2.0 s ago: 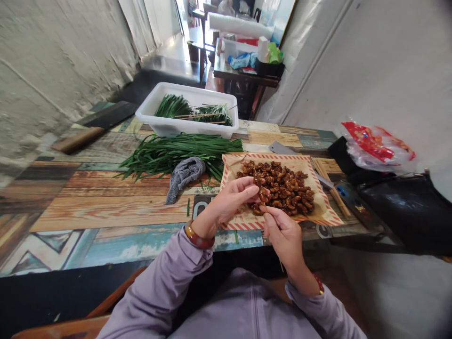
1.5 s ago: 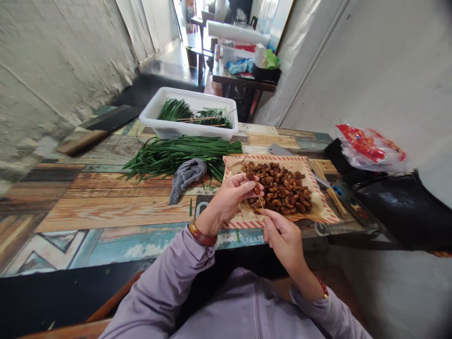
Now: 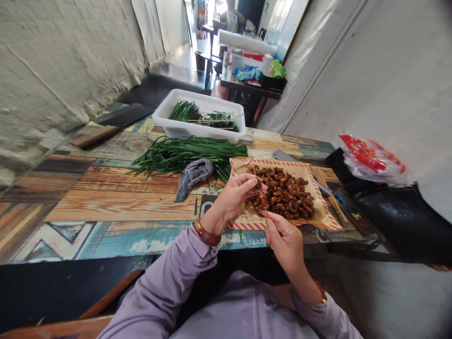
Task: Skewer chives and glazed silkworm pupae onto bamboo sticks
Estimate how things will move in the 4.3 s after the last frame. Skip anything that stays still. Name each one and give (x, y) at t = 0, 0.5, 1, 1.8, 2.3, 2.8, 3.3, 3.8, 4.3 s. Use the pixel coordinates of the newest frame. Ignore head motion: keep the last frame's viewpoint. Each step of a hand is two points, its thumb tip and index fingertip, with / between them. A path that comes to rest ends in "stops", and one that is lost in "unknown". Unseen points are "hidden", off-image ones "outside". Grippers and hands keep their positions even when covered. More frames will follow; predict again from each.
glazed silkworm pupa: hidden hidden (246, 187) (250, 177) (251, 177) (245, 173) stops
left hand: (260, 180)/(259, 184) (250, 173)/(252, 173) (251, 195)/(245, 190) (252, 182)/(252, 176) (250, 177)/(254, 170) (248, 177)/(245, 167) (242, 173)/(240, 167) stops
right hand: (267, 220)/(259, 215) (282, 220)/(276, 215) (280, 221)/(274, 215) (278, 224)/(270, 218) (271, 225)/(263, 220) (270, 227)/(262, 223) (268, 229)/(259, 223) stops

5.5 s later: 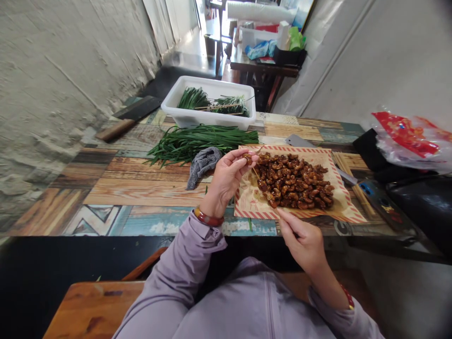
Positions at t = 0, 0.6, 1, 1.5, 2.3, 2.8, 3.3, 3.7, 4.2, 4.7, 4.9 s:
bamboo skewer with glazed pupae: (268, 195) (266, 196) (266, 194) (266, 194) (265, 192) (267, 192) (267, 191) (264, 193) (264, 187) stops
left hand: (250, 160)/(248, 152) (250, 159)/(246, 154) (250, 160)/(247, 154) (250, 160)/(247, 154) (252, 160)/(248, 155) (256, 162)/(253, 157) (247, 155)/(254, 152) (251, 158)/(253, 157) (254, 162)/(254, 159) stops
right hand: (281, 222)/(272, 212) (280, 222)/(271, 211) (280, 220)/(270, 210) (280, 220)/(271, 211) (279, 218)/(270, 208) (279, 215)/(270, 205) (278, 214)/(269, 205) (275, 214)/(266, 204) (276, 211)/(268, 202) stops

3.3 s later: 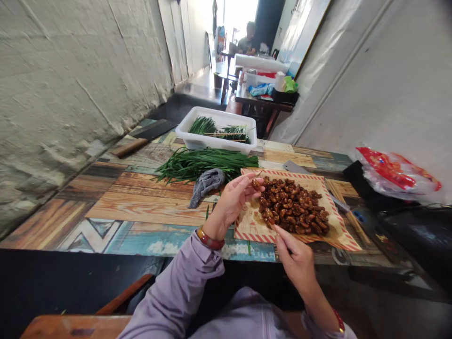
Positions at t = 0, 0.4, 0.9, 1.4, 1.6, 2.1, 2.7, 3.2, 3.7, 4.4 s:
bamboo skewer with glazed pupae: (268, 214) (265, 216) (265, 210) (265, 210) (265, 209) (266, 210) (270, 207) (266, 198) (252, 188) (250, 187)
glazed silkworm pupa: (255, 184) (255, 187) (256, 187) (258, 187) (258, 187) (259, 187) (264, 184) (262, 175) (245, 167) (244, 163)
left hand: (252, 179)/(257, 177) (255, 183)/(256, 182) (258, 187)/(257, 183) (259, 188)/(258, 184) (260, 189)/(259, 185) (260, 189)/(260, 185) (254, 178)/(261, 179) (265, 192)/(268, 189) (255, 184)/(256, 183) (252, 185)/(256, 186)
right hand: (279, 238)/(270, 228) (276, 238)/(267, 227) (276, 235)/(268, 225) (276, 234)/(269, 225) (276, 233)/(269, 224) (275, 234)/(268, 224) (277, 228)/(269, 221) (270, 216)/(262, 210) (260, 217)/(253, 213) (256, 213)/(249, 211)

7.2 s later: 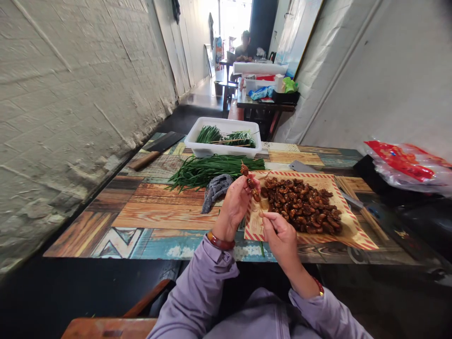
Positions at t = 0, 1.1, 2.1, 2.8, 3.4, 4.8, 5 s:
bamboo skewer with glazed pupae: (254, 189) (246, 192) (255, 191) (256, 188) (245, 195) (93, 116) (90, 82)
glazed silkworm pupa: (245, 170) (238, 175) (248, 174) (250, 170) (238, 180) (83, 103) (76, 67)
left hand: (248, 177)/(254, 177) (236, 173)/(240, 172) (230, 170)/(246, 171) (229, 170)/(245, 171) (182, 241)/(203, 227) (22, 123)/(77, 142) outside/(46, 139)
right hand: (263, 218)/(258, 218) (260, 222)/(255, 222) (266, 218)/(260, 218) (267, 217)/(259, 217) (260, 229)/(253, 226) (83, 132)/(101, 152) (83, 101)/(97, 122)

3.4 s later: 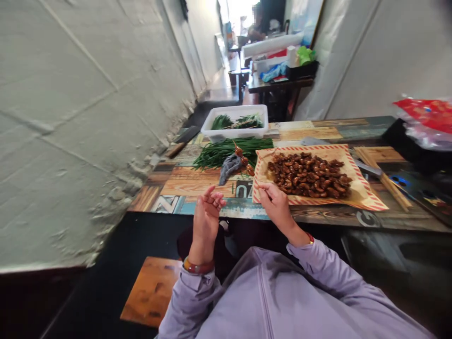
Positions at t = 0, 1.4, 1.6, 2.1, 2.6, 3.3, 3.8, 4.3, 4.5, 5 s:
bamboo skewer with glazed pupae: (246, 164) (136, 114) (131, 91) (63, 65) (25, 63) outside outside (34, 45) (39, 16) outside
glazed silkworm pupa: (239, 152) (130, 107) (123, 83) (46, 50) (13, 50) outside outside (31, 37) (35, 5) outside
left hand: (198, 193)/(214, 188) (106, 121)/(131, 131) (83, 111)/(118, 128) (1, 90)/(63, 115) outside/(18, 87) outside outside (22, 38)/(40, 47) (40, 35)/(56, 43) (67, 23)/(80, 30)
right hand: (259, 189)/(254, 189) (133, 123)/(144, 135) (131, 102)/(139, 114) (63, 72)/(86, 97) (11, 69)/(41, 96) outside outside (36, 54)/(42, 65) (37, 26)/(43, 37) outside/(49, 2)

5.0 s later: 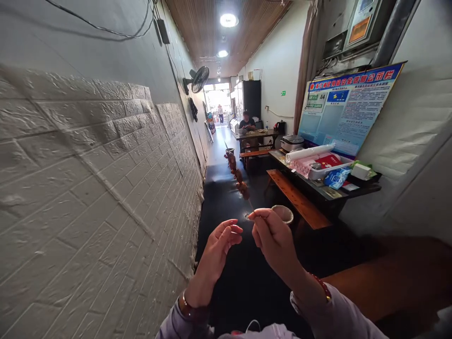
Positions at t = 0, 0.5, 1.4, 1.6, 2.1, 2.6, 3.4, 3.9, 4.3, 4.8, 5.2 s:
bamboo skewer with glazed pupae: (239, 179) (249, 181) (242, 221) (227, 214) (222, 206) (261, 220) hidden hidden hidden hidden hidden
glazed silkworm pupa: (232, 161) (242, 164) (234, 199) (221, 194) (217, 188) (259, 203) hidden hidden hidden hidden hidden
left hand: (232, 225)/(238, 222) (247, 209)/(252, 206) (241, 235)/(252, 233) (225, 225)/(235, 224) (220, 210)/(229, 212) (249, 207)/(257, 210) unknown
right hand: (256, 217)/(249, 222) (262, 216)/(257, 222) (260, 272)/(252, 274) (243, 258)/(237, 261) (230, 240)/(228, 244) (263, 264)/(260, 263) unknown

